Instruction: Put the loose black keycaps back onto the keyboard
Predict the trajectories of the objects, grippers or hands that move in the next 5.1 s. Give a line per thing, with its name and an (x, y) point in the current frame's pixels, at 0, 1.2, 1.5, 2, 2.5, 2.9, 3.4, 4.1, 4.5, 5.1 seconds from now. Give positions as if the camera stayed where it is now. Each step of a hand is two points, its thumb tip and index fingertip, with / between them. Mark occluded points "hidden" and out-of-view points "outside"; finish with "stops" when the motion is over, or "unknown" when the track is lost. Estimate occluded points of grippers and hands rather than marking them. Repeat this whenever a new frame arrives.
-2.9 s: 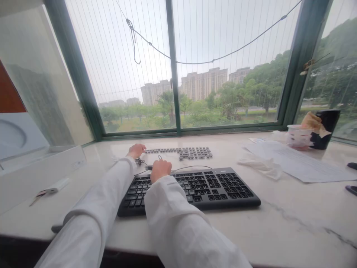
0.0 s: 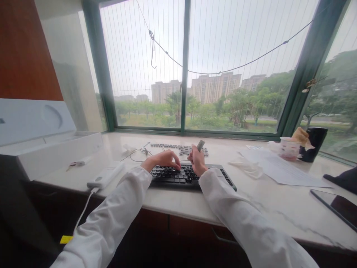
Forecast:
gray-handled keycap prying tool: (200, 147) (191, 148) (192, 148) (193, 146) (192, 147) (187, 149) (195, 149) stops
right hand: (191, 141)/(195, 151) (183, 146)/(186, 155) (184, 146)/(186, 154) (185, 145)/(188, 153) (184, 146)/(186, 154) (181, 148)/(183, 158) (186, 147)/(189, 154) (183, 146)/(185, 155) (184, 146)/(187, 155) (185, 147)/(189, 154)

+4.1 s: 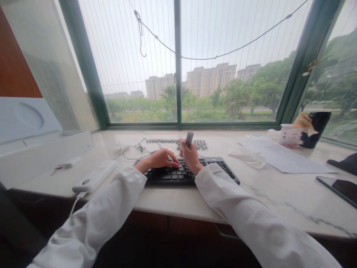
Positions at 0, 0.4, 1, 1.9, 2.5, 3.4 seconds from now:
gray-handled keycap prying tool: (189, 140) (190, 142) (191, 142) (180, 144) (188, 141) (174, 148)
right hand: (180, 140)/(183, 150) (181, 141)/(184, 150) (182, 142)/(187, 149) (175, 146)/(177, 155) (180, 143)/(183, 150) (170, 150)/(172, 157)

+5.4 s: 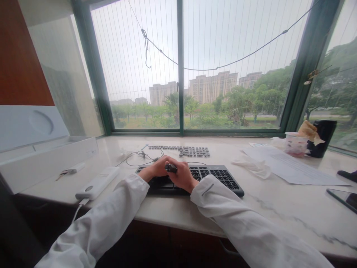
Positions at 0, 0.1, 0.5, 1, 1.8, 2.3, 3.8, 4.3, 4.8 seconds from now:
gray-handled keycap prying tool: (171, 168) (173, 165) (187, 148) (182, 156) (185, 154) (188, 157) (186, 158) (187, 159) (184, 149)
small black keycap: hidden hidden (179, 162) (177, 160) (176, 159) (169, 155) hidden hidden hidden
right hand: (169, 165)/(170, 170) (168, 164)/(170, 170) (185, 149)/(186, 154) (178, 158)/(183, 161) (188, 157)/(189, 159) (195, 160)/(194, 159) (193, 162)/(191, 160) (193, 162)/(191, 160) (188, 149)/(188, 152)

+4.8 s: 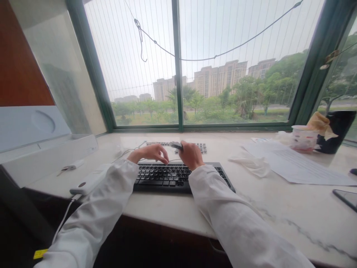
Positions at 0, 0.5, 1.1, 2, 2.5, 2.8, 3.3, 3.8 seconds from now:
gray-handled keycap prying tool: (177, 146) (187, 144) (180, 146) (183, 147) (181, 147) (181, 147) (180, 146) (177, 146)
left hand: (168, 164)/(168, 163) (168, 173)/(169, 170) stops
right hand: (181, 146)/(181, 149) (178, 140)/(181, 151) (171, 143)/(174, 154) (174, 144)/(177, 153) (171, 145)/(174, 154) (171, 145)/(174, 153) (170, 145)/(174, 152) (167, 145)/(171, 154)

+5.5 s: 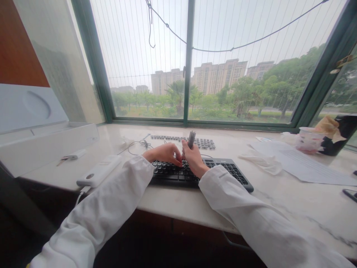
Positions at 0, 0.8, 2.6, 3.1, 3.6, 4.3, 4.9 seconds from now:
gray-handled keycap prying tool: hidden (178, 149) (173, 158) (190, 144) (194, 142) stops
small black keycap: hidden hidden hidden hidden (184, 164) (185, 147) (183, 146)

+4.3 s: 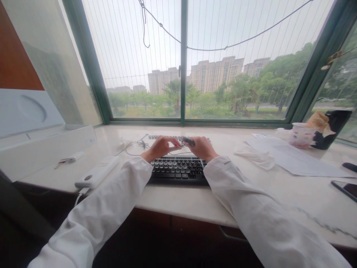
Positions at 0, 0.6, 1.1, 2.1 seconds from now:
left hand: (182, 149)/(180, 148) (181, 148)/(179, 144) (180, 146)/(180, 143) (180, 144)/(179, 140)

